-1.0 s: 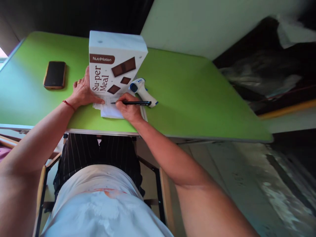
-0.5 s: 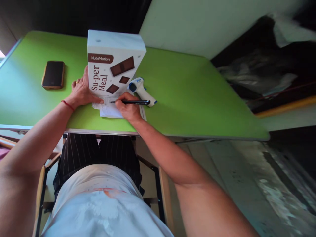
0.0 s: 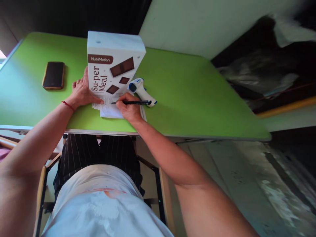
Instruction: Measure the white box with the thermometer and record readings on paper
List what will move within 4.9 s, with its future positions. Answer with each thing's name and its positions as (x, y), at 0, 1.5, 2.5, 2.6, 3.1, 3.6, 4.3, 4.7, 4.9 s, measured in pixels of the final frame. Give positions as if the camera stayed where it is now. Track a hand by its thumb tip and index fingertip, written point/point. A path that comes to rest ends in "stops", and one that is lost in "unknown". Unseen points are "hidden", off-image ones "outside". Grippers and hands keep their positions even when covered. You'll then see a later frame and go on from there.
white Super Meal box: (113, 65) (111, 65) (111, 65) (111, 66) (112, 70) (107, 60) (106, 59) (103, 59) (107, 61)
black pen: (132, 103) (133, 102) (133, 102) (133, 102) (126, 110) (118, 107) (133, 106) stops
white and blue infrared thermometer: (142, 91) (142, 91) (142, 91) (142, 91) (142, 91) (142, 91) (136, 76) (114, 87) (114, 90)
right hand: (115, 101)/(118, 104) (116, 100)/(119, 103) (115, 100)/(120, 103) (116, 100)/(120, 103) (132, 102)/(124, 100) (130, 108)/(127, 109) (124, 84)/(125, 90) (105, 89)/(109, 98) (106, 91)/(109, 99)

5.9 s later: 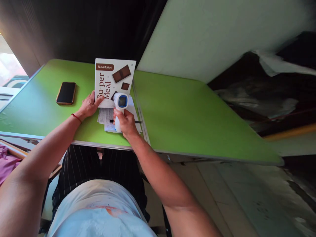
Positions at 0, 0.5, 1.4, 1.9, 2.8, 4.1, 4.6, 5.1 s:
white Super Meal box: (114, 82) (114, 82) (112, 81) (113, 83) (115, 85) (118, 88) stops
black pen: (137, 122) (137, 122) (137, 122) (137, 122) (142, 109) (134, 116) (135, 116) (137, 115)
white and blue infrared thermometer: (119, 108) (120, 108) (119, 107) (141, 101) (143, 108) stops
left hand: (103, 97)/(102, 94) (104, 97)/(102, 94) (102, 96)/(100, 96) (104, 97)/(102, 94) (106, 101)/(102, 93) (109, 119)/(100, 88) stops
right hand: (112, 108)/(115, 115) (112, 108)/(115, 116) (110, 108)/(113, 112) (134, 108)/(141, 106) (130, 116)/(132, 117) (117, 118)/(119, 119) stops

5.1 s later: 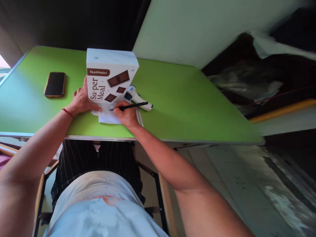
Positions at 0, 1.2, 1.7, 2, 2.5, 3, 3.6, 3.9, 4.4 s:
white Super Meal box: (110, 77) (110, 77) (109, 78) (109, 77) (105, 70) (104, 72) (106, 75) stops
black pen: (130, 106) (131, 106) (139, 114) (136, 125) (135, 116) (127, 127) stops
white and blue infrared thermometer: (137, 97) (137, 97) (137, 97) (137, 97) (137, 97) (134, 102) (114, 80) stops
left hand: (103, 112)/(92, 78) (104, 112)/(91, 79) (101, 101)/(93, 76) (102, 100)/(97, 87) (98, 82)/(95, 84) (100, 91)/(95, 87) (100, 93)/(97, 90) stops
right hand: (112, 109)/(114, 110) (114, 107)/(116, 110) (119, 109)/(118, 110) (118, 126)/(119, 123) (132, 116)/(125, 115) (134, 114)/(138, 108) (112, 95)/(111, 105) (111, 97)/(109, 107) (109, 97)/(108, 108)

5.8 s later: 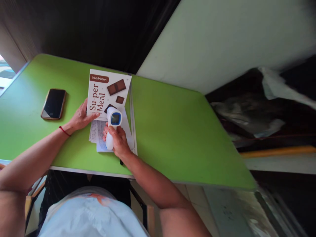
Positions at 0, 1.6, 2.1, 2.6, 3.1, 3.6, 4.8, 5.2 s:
black pen: (121, 162) (121, 162) (121, 162) (121, 162) (121, 162) (121, 162) (115, 152) (141, 145)
white and blue infrared thermometer: (113, 124) (116, 118) (115, 117) (111, 123) (110, 126) (113, 125) (136, 125) (136, 125)
left hand: (99, 115)/(96, 106) (104, 108)/(100, 100) (103, 110)/(100, 99) (102, 113)/(99, 102) (99, 117)/(96, 106) (98, 117)/(95, 108) (88, 127)/(84, 122) (106, 162)/(109, 153)
right hand: (106, 125)/(107, 127) (108, 116)/(110, 119) (107, 117)/(109, 119) (104, 125)/(106, 125) (102, 131)/(103, 133) (110, 127)/(106, 132) (124, 143)/(120, 147) (118, 141)/(116, 140)

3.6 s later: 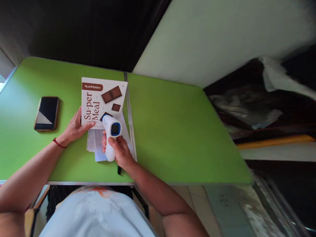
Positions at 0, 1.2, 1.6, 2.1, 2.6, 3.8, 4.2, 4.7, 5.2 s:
white Super Meal box: (103, 103) (103, 96) stops
black pen: (119, 169) (114, 156) (139, 150) (132, 156) (131, 157) (130, 156) stops
white and blue infrared thermometer: (111, 133) (134, 132) stops
left hand: (95, 124)/(92, 112) (86, 132)/(81, 126) (106, 168)/(108, 158) (106, 166)/(109, 162) stops
right hand: (108, 136)/(104, 138) (124, 147)/(120, 151) (117, 147)/(115, 146) (113, 148)/(114, 153) stops

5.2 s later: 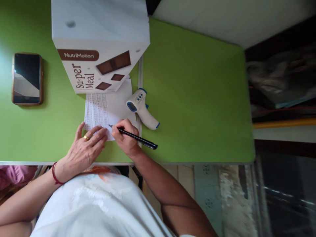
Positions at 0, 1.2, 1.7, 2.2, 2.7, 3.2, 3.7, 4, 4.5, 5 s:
white Super Meal box: (100, 49) (95, 48) (96, 60) (95, 55) (102, 58) stops
black pen: (134, 136) (115, 149) stops
white and blue infrared thermometer: (142, 108) (133, 103) (132, 102) (117, 98) (111, 111) stops
left hand: (102, 143)/(106, 139) (82, 82)/(73, 57) (86, 86)/(85, 86) (83, 91)/(86, 80) (84, 98)/(85, 74) (87, 104)/(83, 75) (86, 104)/(82, 75) (87, 104)/(82, 75) (86, 104)/(82, 75) (86, 104)/(80, 72)
right hand: (113, 126)/(115, 131) (131, 112)/(134, 104) (128, 109)/(132, 104) (110, 100)/(107, 101) (101, 113)/(101, 114) stops

